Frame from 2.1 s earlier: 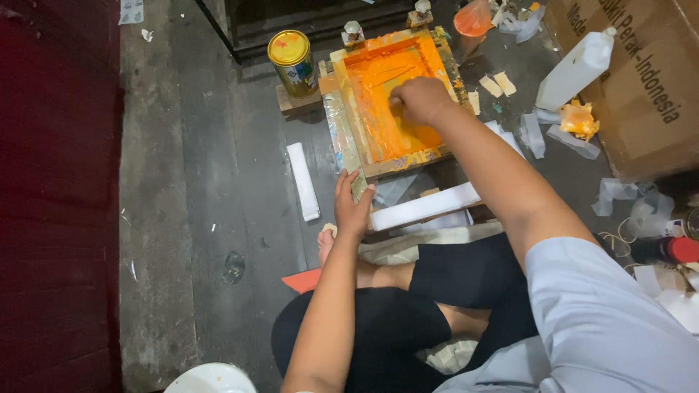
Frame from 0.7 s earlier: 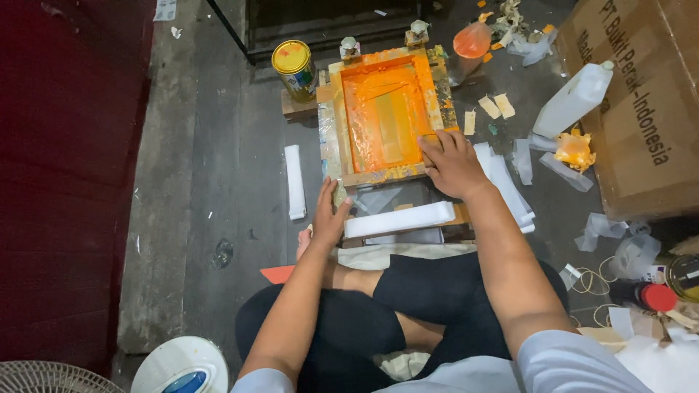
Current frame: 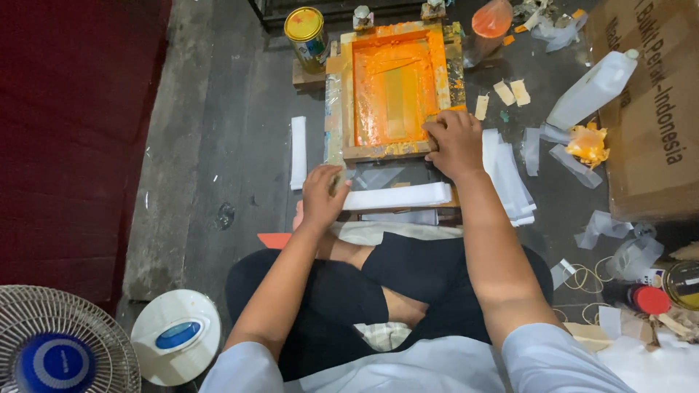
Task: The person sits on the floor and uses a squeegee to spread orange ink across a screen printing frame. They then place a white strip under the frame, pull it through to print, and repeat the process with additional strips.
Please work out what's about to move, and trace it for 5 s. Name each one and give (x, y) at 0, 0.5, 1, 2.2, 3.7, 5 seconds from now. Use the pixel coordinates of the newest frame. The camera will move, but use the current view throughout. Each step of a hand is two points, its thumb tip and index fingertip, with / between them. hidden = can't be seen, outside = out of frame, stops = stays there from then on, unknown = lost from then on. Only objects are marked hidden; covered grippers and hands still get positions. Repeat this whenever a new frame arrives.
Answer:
wooden squeegee: (446, 119) (449, 99) (451, 92) (450, 88) (443, 121) (448, 126)
wooden screen printing frame with orange ink: (395, 91) (392, 78) (393, 74) (392, 74) (392, 93) (395, 90)
translucent white strip: hidden (396, 152) hidden (384, 155) (383, 174) (380, 165)
left hand: (350, 182)/(342, 169) (392, 178)/(389, 169) (394, 167)/(398, 151) (368, 186)/(380, 170) (332, 197)/(346, 189) (340, 198)/(329, 181)
right hand: (428, 156)/(427, 130) (429, 139)/(432, 114) (427, 130)/(430, 108) (428, 125)/(433, 103) (422, 159)/(418, 127) (393, 144)/(397, 143)

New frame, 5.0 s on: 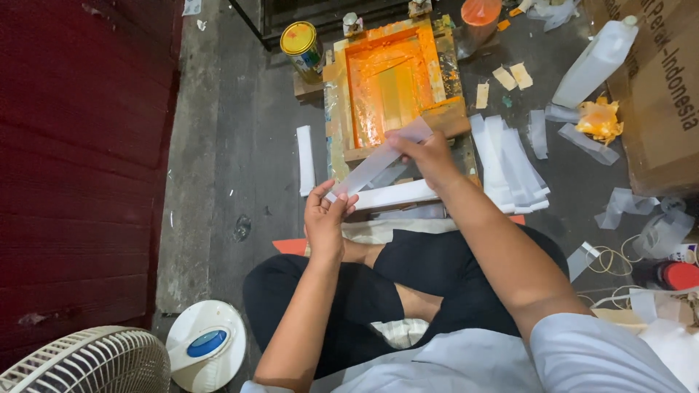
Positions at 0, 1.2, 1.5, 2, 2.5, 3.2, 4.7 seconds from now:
translucent white strip: (378, 160) (377, 161) (378, 153) (395, 155) (358, 189) (322, 192) (302, 152)
left hand: (343, 196)/(331, 181) (328, 203)/(335, 191) (338, 194)/(332, 183) (352, 202)/(342, 188) (330, 226)/(320, 214) (298, 225)/(299, 215) (302, 187)/(307, 178)
right hand: (388, 138)/(393, 137) (424, 125)/(418, 126) (429, 116)/(426, 96) (361, 171)/(359, 163) (382, 148)/(382, 154) (344, 163)/(341, 159) (304, 121)/(300, 125)

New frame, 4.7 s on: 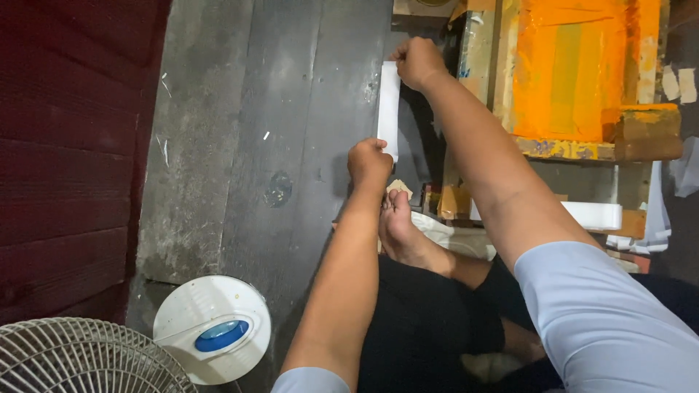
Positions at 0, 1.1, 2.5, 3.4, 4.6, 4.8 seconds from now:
left hand: (379, 159)/(385, 147) (406, 172)/(400, 146) (407, 172)/(396, 153) (408, 168)/(397, 146) (441, 175)/(435, 151) (486, 205)/(490, 188)
right hand: (403, 62)/(394, 66) (368, 95)/(375, 74) (373, 92)/(382, 67) (374, 92)/(383, 69) (557, 234)/(551, 205) (689, 262)/(677, 224)

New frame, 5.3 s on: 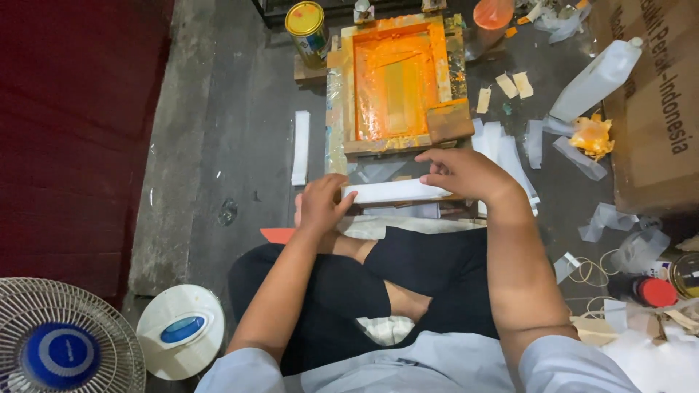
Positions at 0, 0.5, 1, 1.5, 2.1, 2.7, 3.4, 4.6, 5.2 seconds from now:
translucent white strip: hidden hidden hidden hidden hidden (385, 188) (384, 117) (414, 166) (412, 158)
left hand: (355, 192)/(348, 179) (361, 204)/(352, 180) (358, 203)/(355, 184) (359, 202)/(355, 184) (358, 202)/(354, 184) (362, 204)/(356, 178) (386, 156)/(379, 137) (394, 192)/(399, 209) (395, 200)/(387, 189)
right hand: (424, 181)/(420, 164) (430, 185)/(425, 172) (419, 199)/(411, 178) (420, 197)/(413, 182) (419, 195)/(414, 182) (418, 186)/(417, 184) (406, 146)/(407, 138) (434, 117)/(432, 116) (425, 120)/(416, 123)

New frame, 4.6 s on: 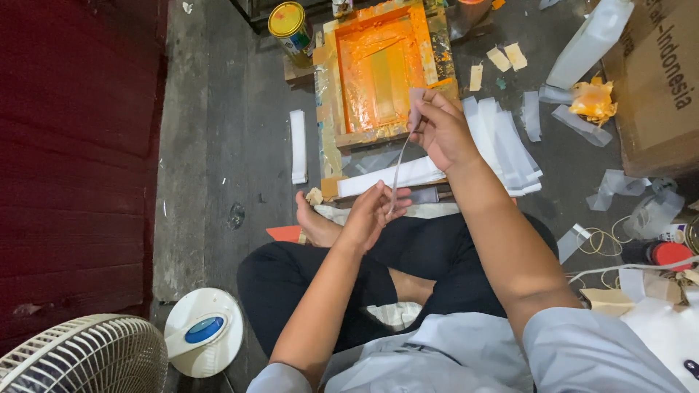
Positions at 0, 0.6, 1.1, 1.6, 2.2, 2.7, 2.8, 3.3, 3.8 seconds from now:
wooden squeegee: (444, 93) (444, 93) (444, 93) (444, 93) (437, 90) (432, 88) (432, 90) (435, 90) (433, 63)
wooden screen printing frame with orange ink: (381, 72) (381, 72) (381, 72) (381, 72) (381, 72) (381, 72) (381, 72) (378, 70) (370, 53)
translucent white strip: (402, 153) (400, 145) (375, 128) (389, 160) (391, 149) (372, 165) (370, 166) (366, 167) (377, 154)
left hand: (384, 181)/(392, 197) (388, 189)/(380, 179) (371, 171)/(363, 161) (383, 202)/(374, 194) (374, 190)/(367, 182) (371, 186)/(363, 178) (369, 187)/(361, 179) (367, 191)/(359, 182) (371, 189)/(364, 181)
right hand: (416, 101)/(415, 101) (407, 105)/(399, 109) (373, 160)/(368, 145) (396, 125)/(397, 124) (399, 91)/(398, 88) (410, 139)/(401, 101) (411, 140)/(401, 103) (412, 135)/(401, 106) (403, 103)/(402, 100)

